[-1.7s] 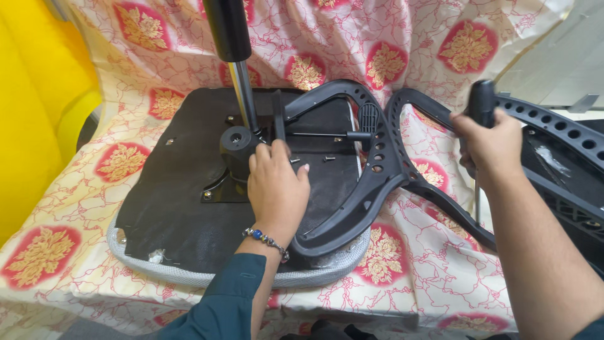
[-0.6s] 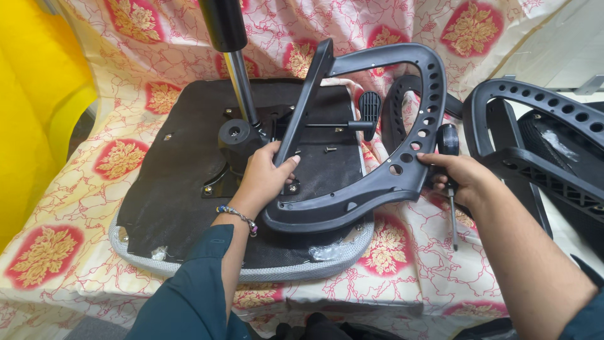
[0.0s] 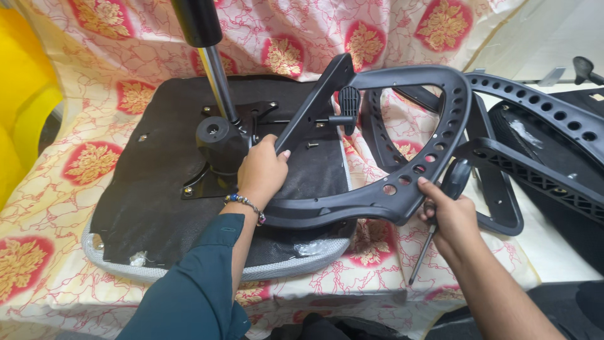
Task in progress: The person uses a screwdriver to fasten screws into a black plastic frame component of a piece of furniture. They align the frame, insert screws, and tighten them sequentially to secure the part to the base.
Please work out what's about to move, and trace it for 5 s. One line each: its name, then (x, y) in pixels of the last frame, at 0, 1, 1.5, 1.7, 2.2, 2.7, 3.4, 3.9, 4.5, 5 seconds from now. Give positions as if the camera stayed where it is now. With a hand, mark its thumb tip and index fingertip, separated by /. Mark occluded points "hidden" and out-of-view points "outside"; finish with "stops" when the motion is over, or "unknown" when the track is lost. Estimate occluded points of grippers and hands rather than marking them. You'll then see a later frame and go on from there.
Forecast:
black plastic armrest frame with holes: (389, 198) (394, 209) (394, 211) (394, 211) stops
black-handled screwdriver: (442, 208) (490, 193) (438, 148) (437, 148) (419, 147) (406, 143) (402, 136) (401, 142) (420, 138) (409, 142)
left hand: (286, 152)/(277, 145) (387, 202)/(376, 188) (388, 203)/(375, 191) (388, 203)/(375, 192) (388, 203)/(375, 192) (388, 203)/(375, 190) (387, 202)/(373, 189) (389, 204)/(374, 192) (388, 204)/(373, 191) (389, 191)/(384, 175)
right hand: (422, 182)/(429, 190) (488, 166)/(489, 164) (425, 141)/(444, 122) (424, 144)/(440, 124) (399, 149)/(418, 130) (392, 164)/(404, 136) (397, 143)/(400, 118) (387, 161)/(393, 146) (418, 133)/(413, 125) (444, 136)/(396, 144)

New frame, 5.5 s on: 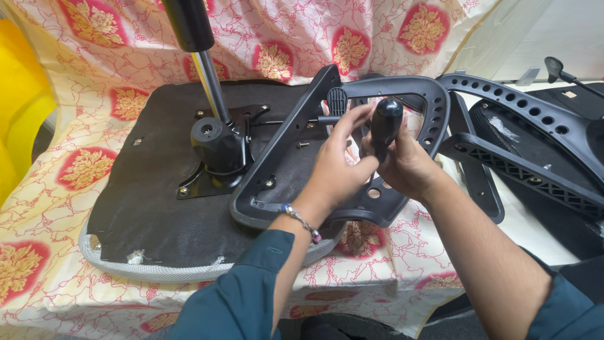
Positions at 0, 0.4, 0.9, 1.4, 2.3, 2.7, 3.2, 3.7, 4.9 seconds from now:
black-handled screwdriver: (382, 140) (374, 126) (395, 131) (388, 133) (394, 135) stops
left hand: (378, 155)/(372, 110) (394, 136)/(373, 110) (406, 161)/(395, 125) (389, 156)/(387, 136) (391, 165)/(389, 145) (397, 165)/(383, 151) (397, 163)/(385, 145) (386, 208)/(369, 190) (382, 206)/(370, 193)
right hand: (410, 116)/(367, 128) (418, 112)/(395, 117) (385, 130)/(382, 105) (399, 112)/(389, 96) (432, 96)/(395, 105) (434, 95)/(405, 100) (435, 103)/(397, 105) (456, 88)/(399, 104) (434, 95)/(399, 96)

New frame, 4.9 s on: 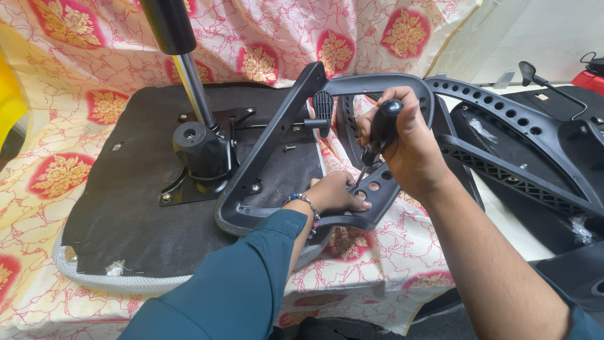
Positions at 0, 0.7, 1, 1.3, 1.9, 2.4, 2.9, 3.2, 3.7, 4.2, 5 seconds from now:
black-handled screwdriver: (377, 141) (380, 145) (376, 141) (383, 139) (379, 141) (373, 140) (372, 135) (370, 135) (370, 133) (379, 133) (402, 136)
left hand: (368, 210)/(357, 197) (369, 210)/(357, 196) (368, 211)/(357, 197) (368, 210)/(357, 198) (368, 211)/(356, 198) (369, 210)/(357, 198) (369, 209)/(357, 200) (370, 209)/(358, 200) (369, 209)/(356, 198) (368, 210)/(356, 200) (359, 190)/(356, 181)
right hand: (414, 102)/(380, 102) (414, 114)/(382, 121) (405, 101)/(377, 111) (428, 94)/(394, 95) (395, 100)/(397, 88) (390, 108)/(378, 95) (412, 99)/(373, 94) (401, 101)/(361, 107) (398, 105)/(360, 110) (421, 93)/(368, 110) (429, 100)/(410, 103)

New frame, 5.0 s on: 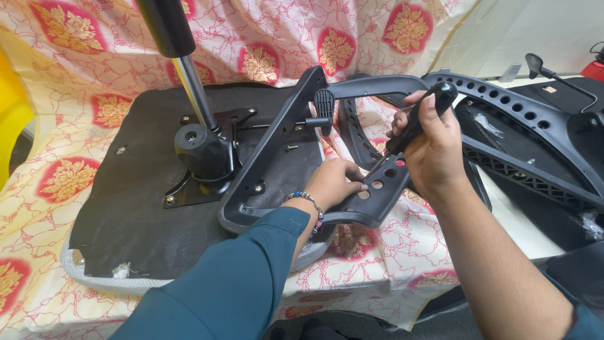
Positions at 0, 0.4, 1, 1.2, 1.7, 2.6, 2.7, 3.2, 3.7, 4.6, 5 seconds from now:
black plastic armrest frame with holes: (375, 201) (374, 203) (357, 214) (357, 214) (357, 214) (363, 217) (366, 216) (366, 201) (353, 194) (315, 189) (317, 211)
black-handled screwdriver: (406, 135) (413, 132) (420, 129) (411, 131) (408, 135) (455, 191) (444, 207) (438, 203) (468, 189) (484, 205) (492, 184)
left hand: (363, 189)/(361, 180) (357, 180)/(353, 177) (192, 125)/(190, 116) (174, 133)/(173, 123) (171, 140)/(176, 126) (262, 184)/(243, 181) (260, 179)/(244, 180) (274, 134)/(258, 138) (286, 95)/(271, 87) (288, 85)/(279, 72) (377, 153)/(358, 134)
right hand: (432, 97)/(413, 101) (452, 93)/(427, 99) (476, 91)/(439, 100) (464, 91)/(431, 99) (460, 95)/(427, 103) (417, 167)/(435, 180) (410, 180)/(420, 193) (411, 169)/(416, 181) (452, 150)/(462, 161) (459, 182)/(467, 186) (465, 156)/(476, 152)

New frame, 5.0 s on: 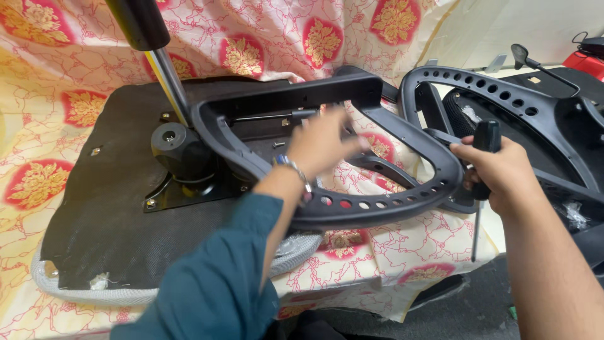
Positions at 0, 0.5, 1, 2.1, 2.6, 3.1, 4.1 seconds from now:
black plastic armrest frame with holes: (307, 208) (291, 189) (270, 163) (281, 167) stops
black-handled screwdriver: (482, 178) (465, 154) (428, 127) (384, 123) (380, 127) (386, 124) (373, 122)
left hand: (364, 149)/(344, 129) (352, 242)/(350, 203) (342, 198)/(323, 171) (373, 205)/(344, 191) stops
right hand: (454, 149)/(465, 145) (467, 134)/(470, 120) (428, 108)/(451, 94) (365, 124)/(388, 96) (378, 138)/(377, 92) (437, 91)/(381, 124) (410, 96)/(384, 88)

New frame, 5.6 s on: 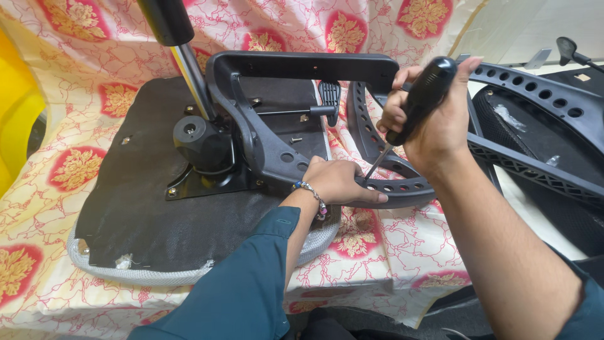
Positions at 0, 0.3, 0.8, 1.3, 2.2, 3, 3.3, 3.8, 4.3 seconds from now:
black-handled screwdriver: (406, 121) (396, 114) (388, 115) (387, 118) (392, 119) (395, 122) (394, 121) (397, 123) (391, 123)
right hand: (486, 66)/(405, 99) (439, 70)/(412, 74) (439, 51)/(380, 77) (411, 78)/(396, 77) (449, 53)/(398, 87) (448, 50)/(399, 88) (443, 57)/(411, 68) (453, 59)/(417, 66) (431, 50)/(395, 75)

